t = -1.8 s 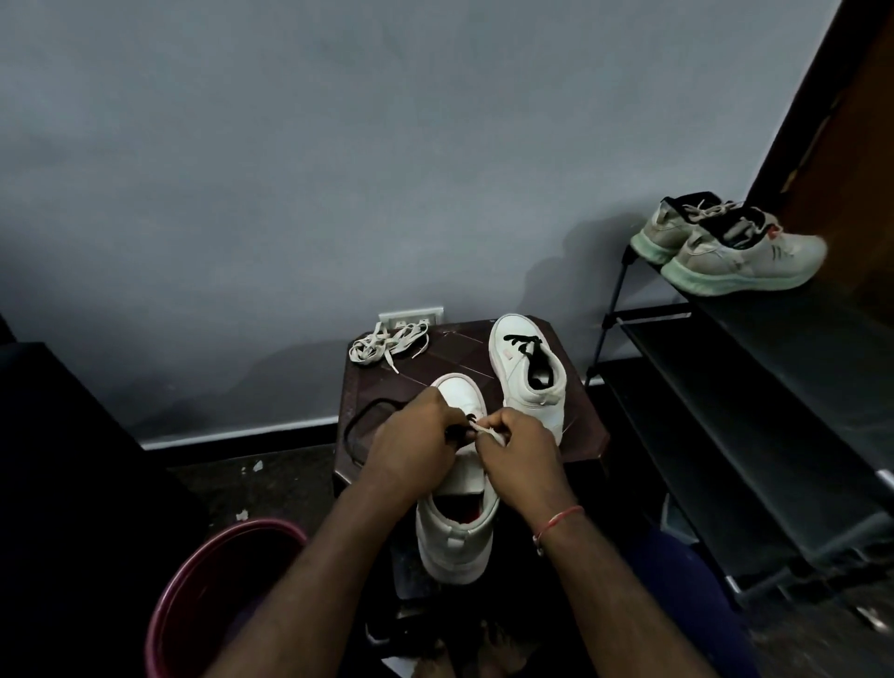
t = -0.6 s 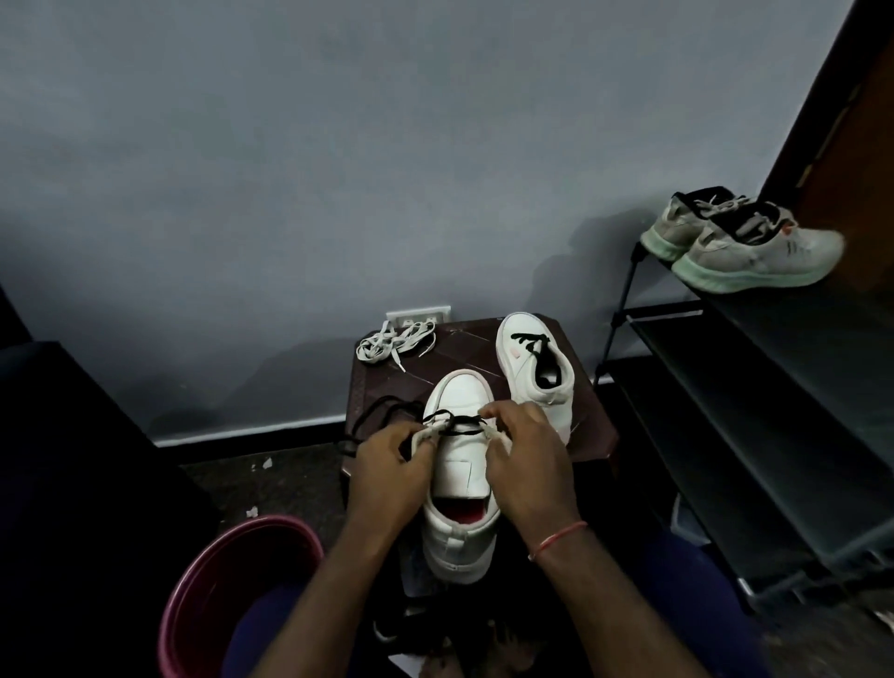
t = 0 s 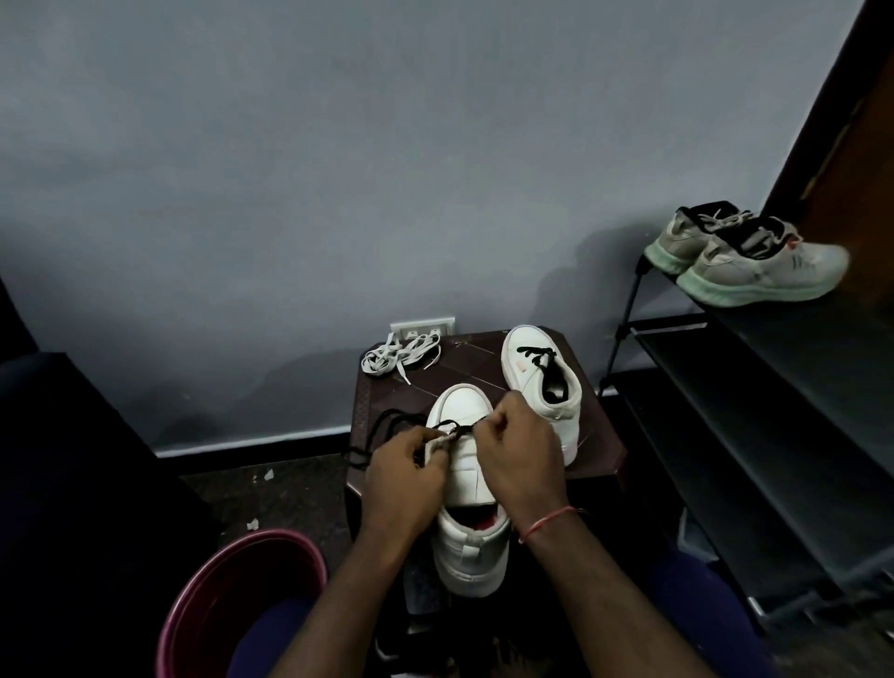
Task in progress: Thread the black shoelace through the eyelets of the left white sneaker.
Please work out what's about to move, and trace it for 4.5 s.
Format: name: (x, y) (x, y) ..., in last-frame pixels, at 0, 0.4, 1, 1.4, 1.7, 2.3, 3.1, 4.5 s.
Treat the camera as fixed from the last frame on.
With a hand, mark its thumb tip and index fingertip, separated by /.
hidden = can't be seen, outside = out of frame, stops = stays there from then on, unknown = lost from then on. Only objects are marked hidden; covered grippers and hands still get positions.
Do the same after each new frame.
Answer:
black shoelace: (444, 429) (433, 430) (444, 428) (446, 428) (472, 432) (457, 431) (462, 429) (464, 434)
left hand: (443, 445)/(447, 439) (445, 450)/(447, 453) (452, 453)/(450, 454) (448, 447)/(446, 455) (446, 446)/(444, 453) (447, 453)/(441, 459) (449, 451)/(443, 455) (455, 470)/(449, 458)
right hand: (485, 419)/(491, 425) (454, 439)/(447, 430) (461, 435)/(454, 421) (469, 426)/(460, 432) (521, 384)/(522, 383) (470, 408)/(469, 421) (479, 415)/(481, 424) (482, 373)/(462, 349)

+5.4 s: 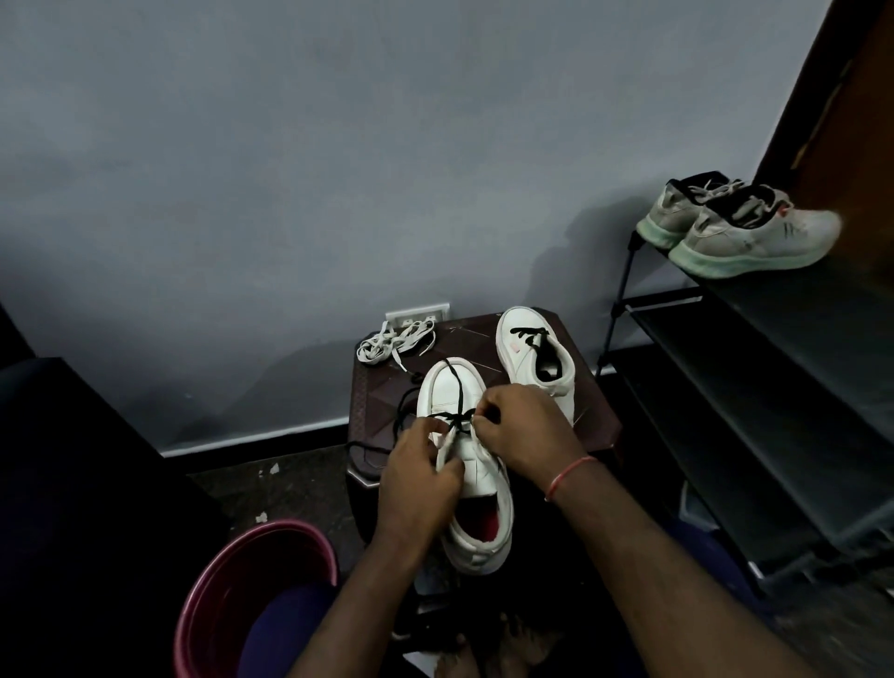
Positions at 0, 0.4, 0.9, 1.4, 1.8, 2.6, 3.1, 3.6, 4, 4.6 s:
left hand: (455, 458)/(452, 437) (454, 467)/(452, 439) (457, 465)/(450, 442) (457, 466)/(451, 449) (457, 465)/(451, 446) (459, 465)/(451, 449) (458, 461)/(454, 444) (459, 461)/(454, 441) (459, 460)/(453, 441) (440, 441)/(452, 423)
right hand: (476, 415)/(477, 419) (484, 390)/(486, 397) (485, 381)/(487, 389) (479, 378)/(492, 394) (489, 353)/(495, 368) (478, 415)/(488, 420) (479, 406)/(494, 412) (480, 420)/(492, 426) (503, 339)/(504, 340) (506, 432)/(488, 402)

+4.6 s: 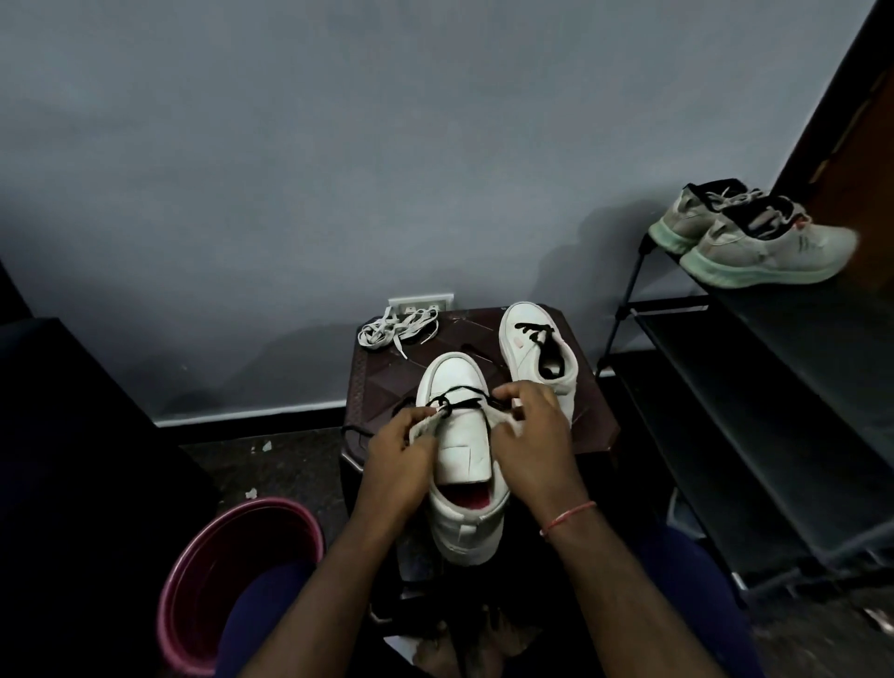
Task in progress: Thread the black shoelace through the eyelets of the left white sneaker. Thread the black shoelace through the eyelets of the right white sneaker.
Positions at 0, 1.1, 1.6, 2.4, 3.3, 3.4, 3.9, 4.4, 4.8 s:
white sneaker: (461, 459) (462, 459) (465, 461) (466, 463) (458, 442) (453, 426) stops
black shoelace: (454, 401) (456, 401) (454, 400) (427, 371) (409, 374) (405, 371) (416, 379) (419, 383) (418, 407)
dark brown plastic stool: (479, 384) (479, 384) (479, 384) (479, 384) (479, 384) (479, 384) (474, 386) (472, 389) (476, 409)
left hand: (438, 430)/(451, 414) (454, 414)/(453, 422) (438, 401)/(441, 411) (374, 305)/(393, 329) (360, 346)/(338, 370) (353, 353)/(338, 384) (364, 407)/(362, 406) (380, 412)/(377, 420) (373, 437)/(364, 433)
right hand: (504, 427)/(489, 395) (479, 422)/(462, 408) (485, 429)/(475, 402) (498, 427)/(482, 399) (494, 401)/(482, 381) (488, 388)/(479, 368) (595, 367)/(597, 368) (590, 387)/(578, 409) (615, 391)/(610, 402)

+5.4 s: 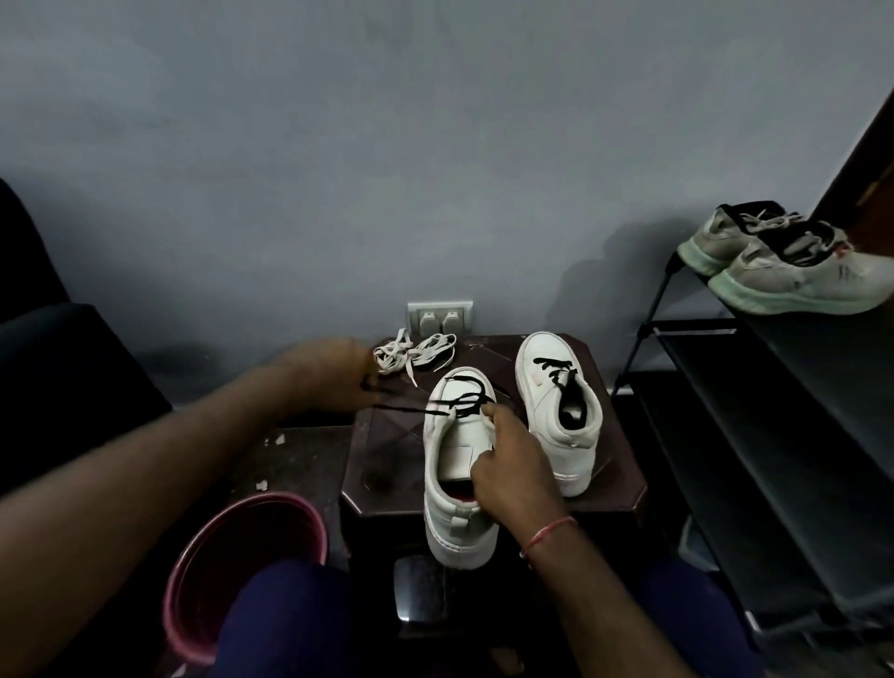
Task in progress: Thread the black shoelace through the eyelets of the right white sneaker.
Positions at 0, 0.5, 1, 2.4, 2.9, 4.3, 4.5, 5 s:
black shoelace: (426, 403) (389, 369) (440, 405) (454, 393) (376, 373) (408, 365) (444, 375) (497, 366)
left hand: (374, 391)/(357, 394) (359, 309)/(335, 315) (445, 406)/(423, 443) (449, 366)/(450, 378) (349, 282)/(341, 296) (402, 287)/(427, 292) (414, 313)/(432, 339) (478, 397)/(493, 393)
right hand: (491, 454)/(480, 403) (491, 450)/(482, 410) (490, 447)/(483, 410) (486, 460)/(479, 419) (483, 460)/(478, 421) (415, 383)/(401, 391) (466, 356)/(452, 370) (507, 315)/(492, 317)

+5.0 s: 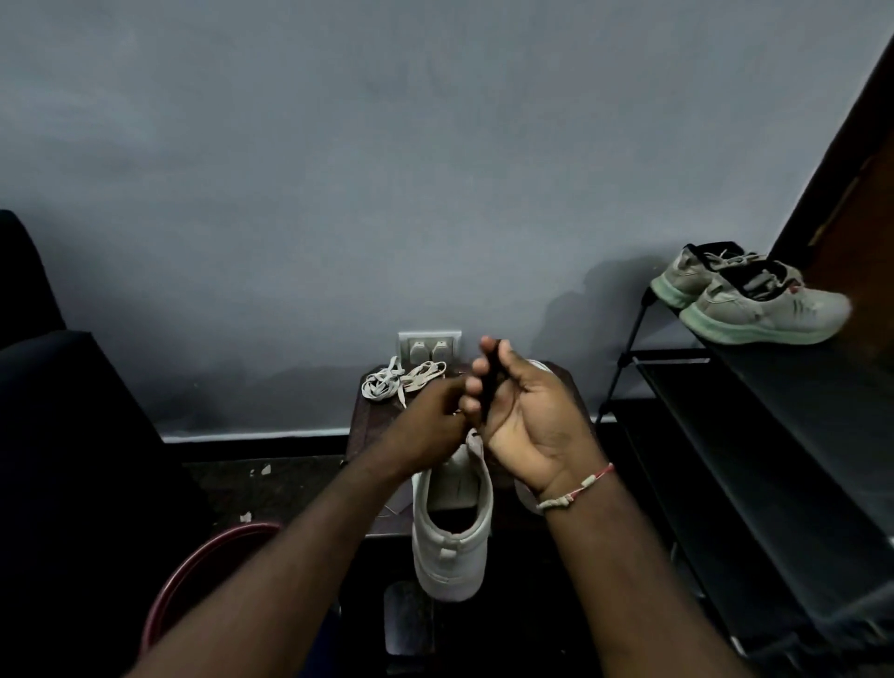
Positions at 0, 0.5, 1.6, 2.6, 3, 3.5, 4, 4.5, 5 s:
black shoelace: (486, 389) (466, 411) (486, 371) (480, 341) (485, 375) (485, 416) (472, 366) (483, 410) (487, 396)
left hand: (468, 419)/(482, 414) (429, 389)/(460, 378) (491, 432)/(478, 429) (485, 415)/(478, 422) (478, 415)/(481, 432) (486, 417)/(496, 424) (484, 410)/(496, 410) (486, 409)/(492, 410) (481, 381)/(497, 388)
right hand: (495, 342)/(482, 344) (476, 417)/(470, 447) (484, 338)/(466, 355) (450, 346)/(462, 345) (482, 320)/(475, 351) (471, 376)/(507, 428) (443, 378)/(455, 376) (460, 362)/(500, 424) (479, 335)/(494, 384)

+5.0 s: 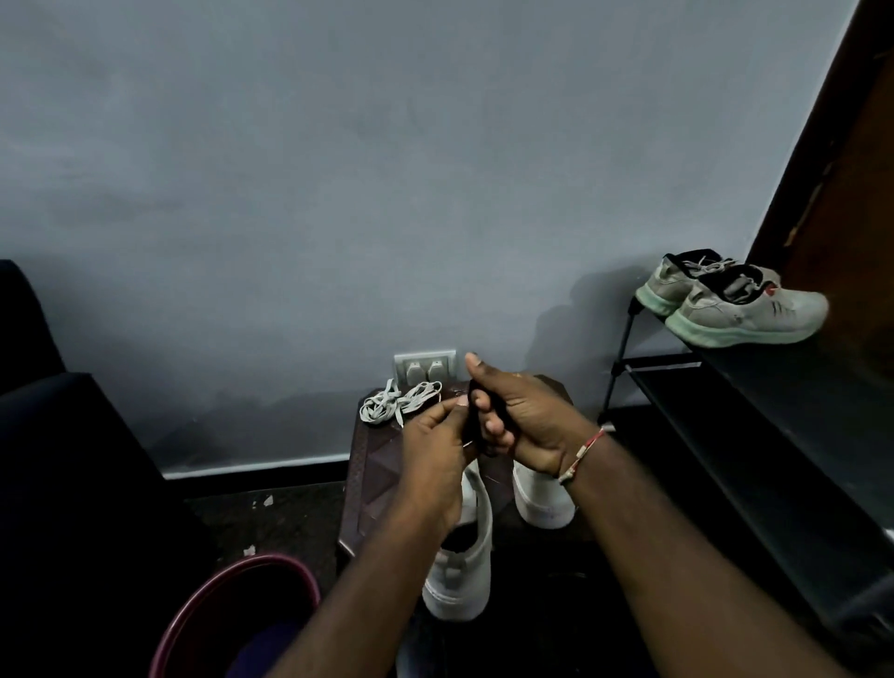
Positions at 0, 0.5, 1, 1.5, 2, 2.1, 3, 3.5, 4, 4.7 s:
white sneaker: (460, 524) (460, 524) (460, 524) (442, 517) (446, 507) (450, 489) (464, 453) stops
white sneaker: (542, 472) (542, 472) (542, 472) (542, 472) (542, 472) (542, 472) (544, 442) (572, 496) (568, 509) (553, 504)
black shoelace: (479, 412) (477, 414) (464, 414) (371, 503) (374, 504) (375, 504) (383, 504) stops
black shoelace: (536, 411) (536, 411) (536, 411) (536, 411) (536, 411) (536, 411) (536, 411) (536, 411) (549, 461) (532, 441)
left hand: (474, 398)/(488, 404) (470, 400)/(489, 418) (453, 401)/(461, 403) (354, 486)/(353, 497) (399, 491)/(379, 462) (401, 495)/(379, 466) (553, 510)/(561, 497) (554, 485)/(536, 476) (548, 468)/(537, 480) (524, 355)/(515, 359)
right hand: (468, 355)/(485, 401) (470, 360)/(481, 413) (472, 359)/(462, 387) (421, 494)/(437, 446) (485, 476)/(464, 438) (490, 462)/(470, 424) (551, 484)/(548, 465) (553, 531)/(559, 527) (565, 482)/(572, 462) (564, 474)/(553, 444)

